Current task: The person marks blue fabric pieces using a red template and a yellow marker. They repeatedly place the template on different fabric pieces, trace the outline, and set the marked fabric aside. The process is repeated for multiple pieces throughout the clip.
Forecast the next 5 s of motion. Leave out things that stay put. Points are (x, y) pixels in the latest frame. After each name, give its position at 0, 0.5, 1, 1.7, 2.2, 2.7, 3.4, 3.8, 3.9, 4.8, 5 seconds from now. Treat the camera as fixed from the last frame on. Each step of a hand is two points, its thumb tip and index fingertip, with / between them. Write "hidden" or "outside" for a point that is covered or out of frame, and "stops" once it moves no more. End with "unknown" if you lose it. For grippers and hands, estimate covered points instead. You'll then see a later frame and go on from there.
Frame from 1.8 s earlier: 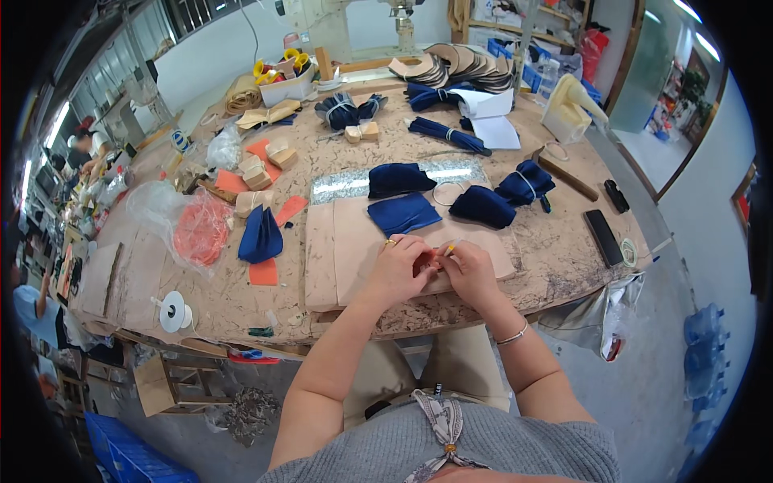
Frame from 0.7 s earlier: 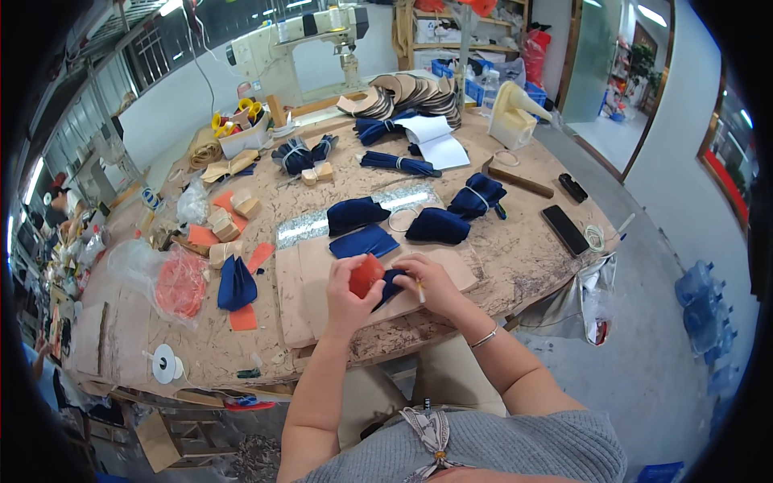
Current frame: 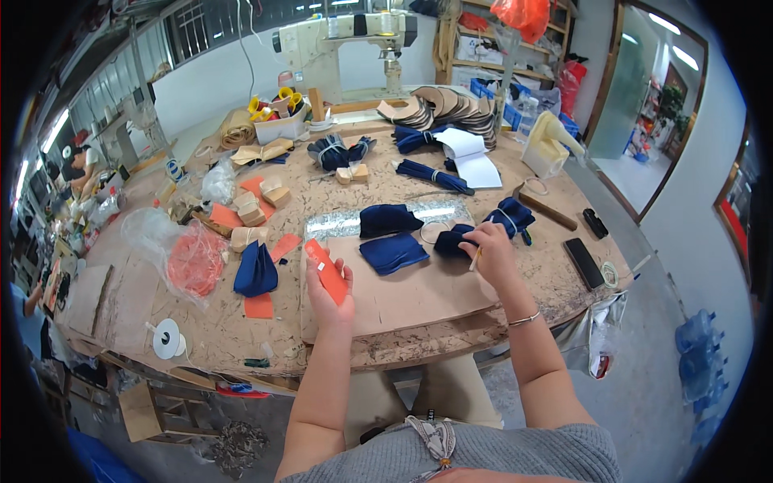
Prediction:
red template: (326, 272) (326, 273) (339, 277) (326, 272) (348, 266) (385, 294) (403, 301) stops
yellow and white marker: (476, 256) (398, 250) (459, 281) (411, 257) (425, 299) (446, 314) (442, 316) (471, 289) (454, 284) (424, 278) (422, 276)
blue fabric piece: (453, 244) (438, 279) (449, 276) hidden hidden hidden hidden hidden hidden hidden hidden
blue fabric piece: (394, 252) (379, 255) (390, 264) (383, 263) (390, 301) (400, 311) (414, 315) stops
left hand: (307, 260)/(318, 250) (306, 258)/(313, 248) (321, 259)/(333, 251) (302, 260)/(314, 248) (337, 255)/(341, 242) (392, 293)/(399, 274) (404, 310)/(408, 295) (408, 309)/(402, 283) stops
right hand: (461, 244)/(460, 240) (389, 252)/(385, 238) (442, 293)/(445, 271) (399, 268)/(396, 250) (410, 305)/(403, 287) (424, 320)/(430, 303) (422, 321)/(427, 307) (442, 277)/(439, 281) (431, 279)/(430, 278) (413, 287)/(411, 284) (408, 287)/(407, 283)

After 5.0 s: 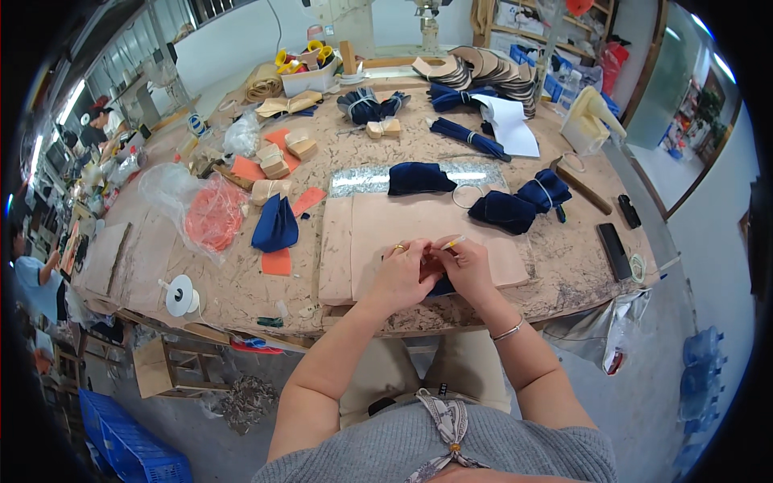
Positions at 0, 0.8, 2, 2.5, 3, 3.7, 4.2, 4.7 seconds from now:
red template: (429, 261) (432, 262) (356, 225) (379, 231) (429, 265) stops
yellow and white marker: (452, 243) (475, 243) (501, 229) (444, 203) (470, 293) (474, 243) (446, 240) (441, 238)
blue fabric piece: (441, 286) (446, 284) (404, 224) stops
blue fabric piece: hidden hidden (420, 271) (420, 271) (440, 280) stops
stack of dark blue fabric pieces: (502, 211) (502, 211) (490, 209) (419, 176) (421, 183) stops
left hand: (435, 273)/(429, 244) (433, 272)/(424, 237) (370, 225)/(348, 209) (391, 236)/(379, 221) (432, 277)/(429, 261) (431, 274)/(427, 259) (432, 274)/(426, 255) (434, 273)/(422, 249)
right hand: (436, 252)/(435, 248) (455, 246)/(455, 243) (492, 229)/(500, 208) (438, 184)/(440, 175) (451, 285)/(455, 279) (452, 242)/(454, 244) (439, 249)/(439, 246) (431, 248)/(432, 248)

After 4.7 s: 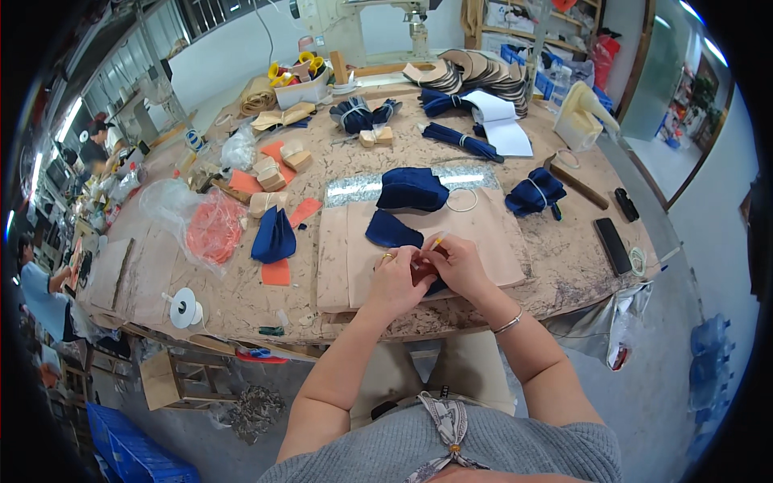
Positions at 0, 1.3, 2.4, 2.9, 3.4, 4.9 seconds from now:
red template: (422, 268) (338, 255) (431, 288) (428, 286) (435, 283) (353, 266)
yellow and white marker: (436, 243) (420, 220) (469, 267) (455, 268) (462, 265) (488, 255)
blue fabric piece: (436, 286) (404, 237) stops
left hand: (431, 277)/(418, 255) (353, 249)/(342, 235) (430, 298)/(432, 284) (431, 299)/(433, 287) (433, 298)/(433, 289) (403, 287)/(403, 268)
right hand: (426, 253)/(428, 253) (417, 239)/(415, 230) (454, 268)/(456, 264) (442, 271)/(442, 266) (442, 271)/(443, 267) (475, 249)/(471, 246)

